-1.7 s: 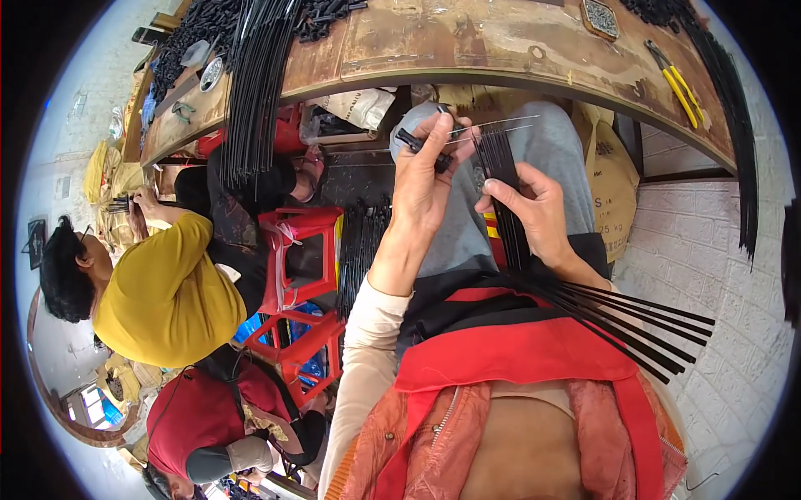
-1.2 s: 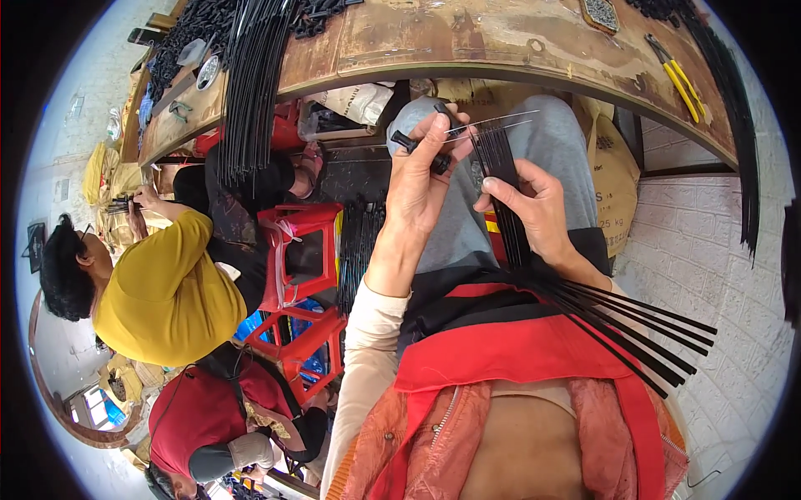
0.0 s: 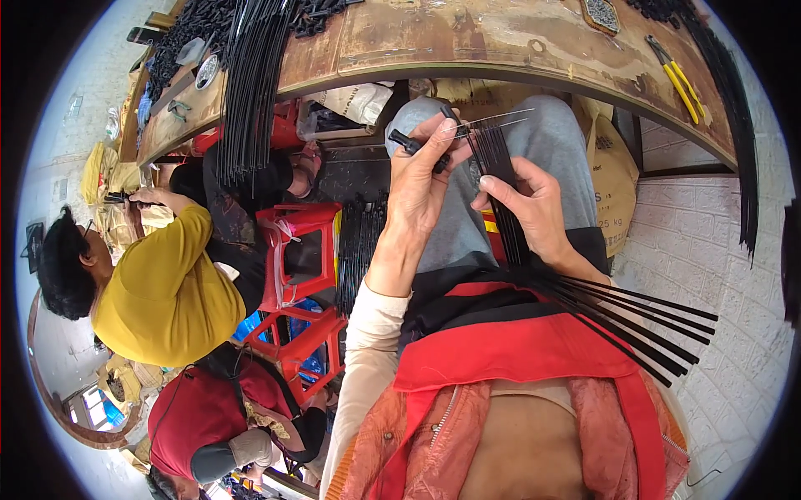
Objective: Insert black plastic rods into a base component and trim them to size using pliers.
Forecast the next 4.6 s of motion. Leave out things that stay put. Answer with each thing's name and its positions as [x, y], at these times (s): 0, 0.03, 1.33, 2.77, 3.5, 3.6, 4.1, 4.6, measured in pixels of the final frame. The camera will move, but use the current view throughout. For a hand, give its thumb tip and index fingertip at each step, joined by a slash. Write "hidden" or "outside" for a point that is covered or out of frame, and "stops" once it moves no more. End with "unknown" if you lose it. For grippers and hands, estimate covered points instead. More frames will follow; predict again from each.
black plastic tubular base component: [412, 146] [412, 146] [409, 150] [449, 99] [451, 97] [452, 98] [457, 105] [455, 108]
left hand: [446, 126]/[450, 118] [446, 127]/[450, 118] [455, 140]/[454, 118] [501, 109]/[513, 116] [457, 105]/[446, 89] [458, 106]/[449, 88] [458, 109]/[459, 93] [466, 142]/[432, 91]
right hand: [487, 181]/[484, 178] [486, 181]/[483, 177] [488, 163]/[479, 158] [489, 179]/[469, 157] [488, 174]/[471, 144] [489, 173]/[472, 143] unknown

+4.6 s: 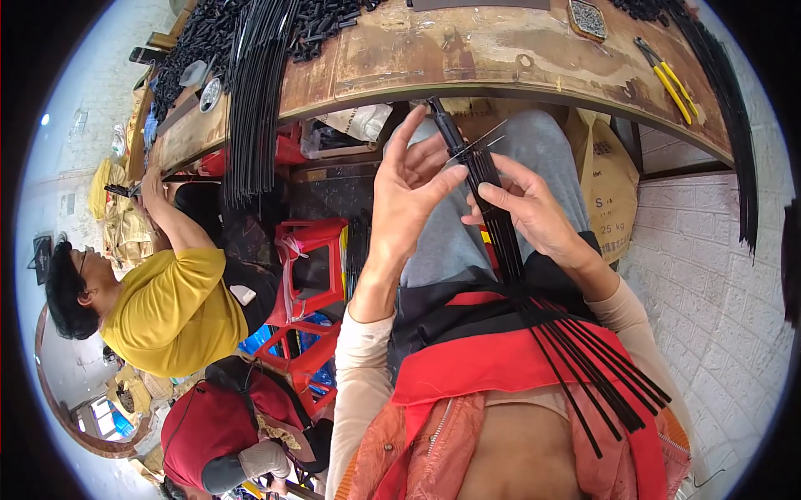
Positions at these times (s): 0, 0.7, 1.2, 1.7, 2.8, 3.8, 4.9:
bundle of black rods with wire: [506, 250] [503, 247] [463, 192] [444, 170] [435, 176] [434, 183] [440, 198]
black plastic tubular base component: [448, 129] [447, 129] [418, 105] [403, 92] [381, 111] [400, 105] [421, 105]
left hand: [459, 164]/[425, 114] [450, 162]/[445, 121] [433, 159]/[425, 127] [406, 132]/[410, 104] [405, 153]/[404, 119] [415, 136]/[418, 108] [451, 163]/[443, 145]
right hand: [484, 186]/[467, 162] [483, 187]/[459, 166] [464, 175]/[457, 148] [454, 156]/[442, 147] [445, 164]/[430, 161] [457, 170]/[442, 164] [455, 173]/[459, 155]

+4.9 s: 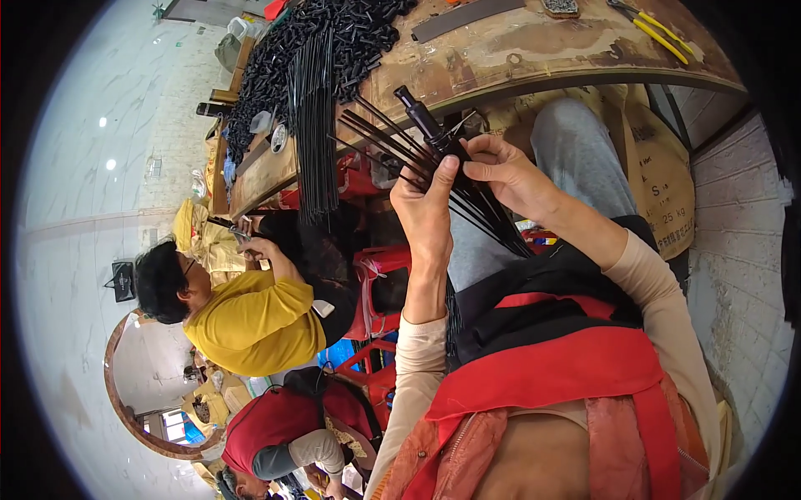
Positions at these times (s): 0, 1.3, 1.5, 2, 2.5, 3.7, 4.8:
bundle of black rods with wire: [457, 190] [449, 181] [447, 185] [448, 189] [472, 177] [481, 180] [463, 191]
black plastic tubular base component: [423, 119] [426, 130] [421, 133] [423, 144] [452, 134] [474, 142] [459, 158]
left hand: [454, 158]/[447, 146] [469, 157]/[464, 148] [463, 160]/[464, 150] [467, 171]/[472, 165] [486, 162]/[496, 162] [513, 179]/[518, 144] [496, 195]/[509, 155]
right hand: [468, 168]/[468, 153] [482, 171]/[477, 155] [478, 178]/[473, 169] [477, 176]/[458, 181] [524, 203]/[516, 201] [579, 166]/[529, 134] [586, 200]/[566, 160]

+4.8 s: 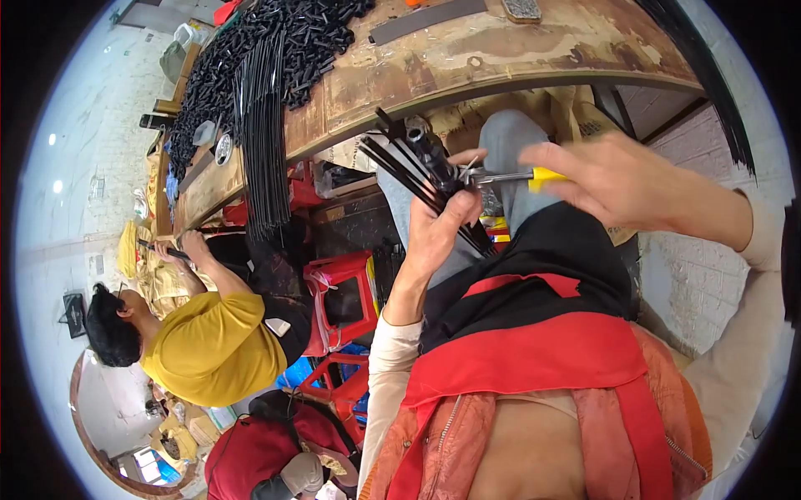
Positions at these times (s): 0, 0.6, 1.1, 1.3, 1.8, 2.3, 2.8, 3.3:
bundle of black rods with wire: [436, 190] [442, 194] [456, 182] [453, 177] [439, 183] [446, 174] [437, 173] [437, 174]
black plastic tubular base component: [431, 156] [448, 161] [460, 147] [450, 143] [436, 153] [441, 139] [434, 140] [434, 141]
yellow-handled pliers: [526, 177] [536, 208] [549, 190] [539, 173] [523, 189] [521, 191] [519, 164] [513, 157]
left hand: [473, 193]/[480, 153] [480, 202]/[492, 183] [493, 186]/[489, 187] [488, 175]/[485, 180] [476, 184]/[471, 177] [485, 174]/[476, 174] [474, 171]/[469, 185] [478, 172]/[468, 181]
right hand: [561, 193]/[541, 156] [535, 178]/[562, 243] [554, 168]/[584, 221] [546, 172]/[596, 195] [527, 200]/[517, 200] [520, 195]/[522, 219] [546, 180]/[505, 141] [546, 160]/[500, 123]

